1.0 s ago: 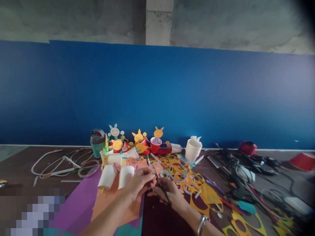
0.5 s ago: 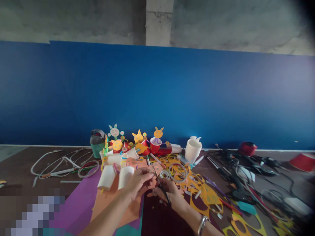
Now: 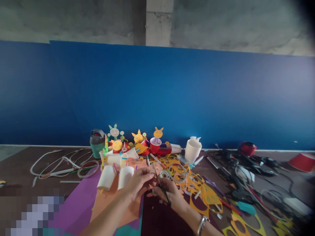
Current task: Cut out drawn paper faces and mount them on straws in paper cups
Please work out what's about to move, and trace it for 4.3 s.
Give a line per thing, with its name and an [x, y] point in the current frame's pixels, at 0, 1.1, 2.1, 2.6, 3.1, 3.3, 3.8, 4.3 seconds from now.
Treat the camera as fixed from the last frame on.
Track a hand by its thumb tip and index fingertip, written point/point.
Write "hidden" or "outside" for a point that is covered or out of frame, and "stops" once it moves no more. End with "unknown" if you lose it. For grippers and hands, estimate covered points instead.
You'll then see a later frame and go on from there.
black-handled scissors: [161, 186] [161, 185] [167, 167] [168, 160] [163, 184] stops
peach paper piece with drawn faces: [146, 165] [146, 165] [146, 165] [149, 162] [147, 164] [151, 164] [152, 165] [153, 165]
small round paper face cutout: [154, 178] hidden [158, 203] stops
right hand: [152, 190]/[156, 188] [152, 190]/[157, 189] [167, 169]/[167, 164] [162, 161]/[164, 155] [155, 184]/[154, 182] [154, 184]/[153, 183] [156, 182]/[155, 184] [157, 182]/[156, 184]

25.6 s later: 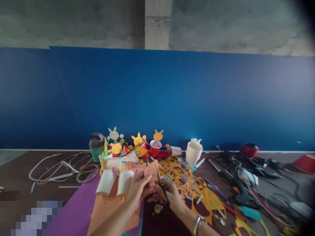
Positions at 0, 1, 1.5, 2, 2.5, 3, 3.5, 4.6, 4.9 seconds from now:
right hand: [155, 188]/[158, 191] [154, 190]/[157, 191] [154, 190]/[156, 190] [153, 189]/[156, 191] [154, 188]/[157, 180] [155, 187]/[157, 178] [155, 188]/[157, 179] [154, 189]/[157, 181] [155, 189]/[157, 182]

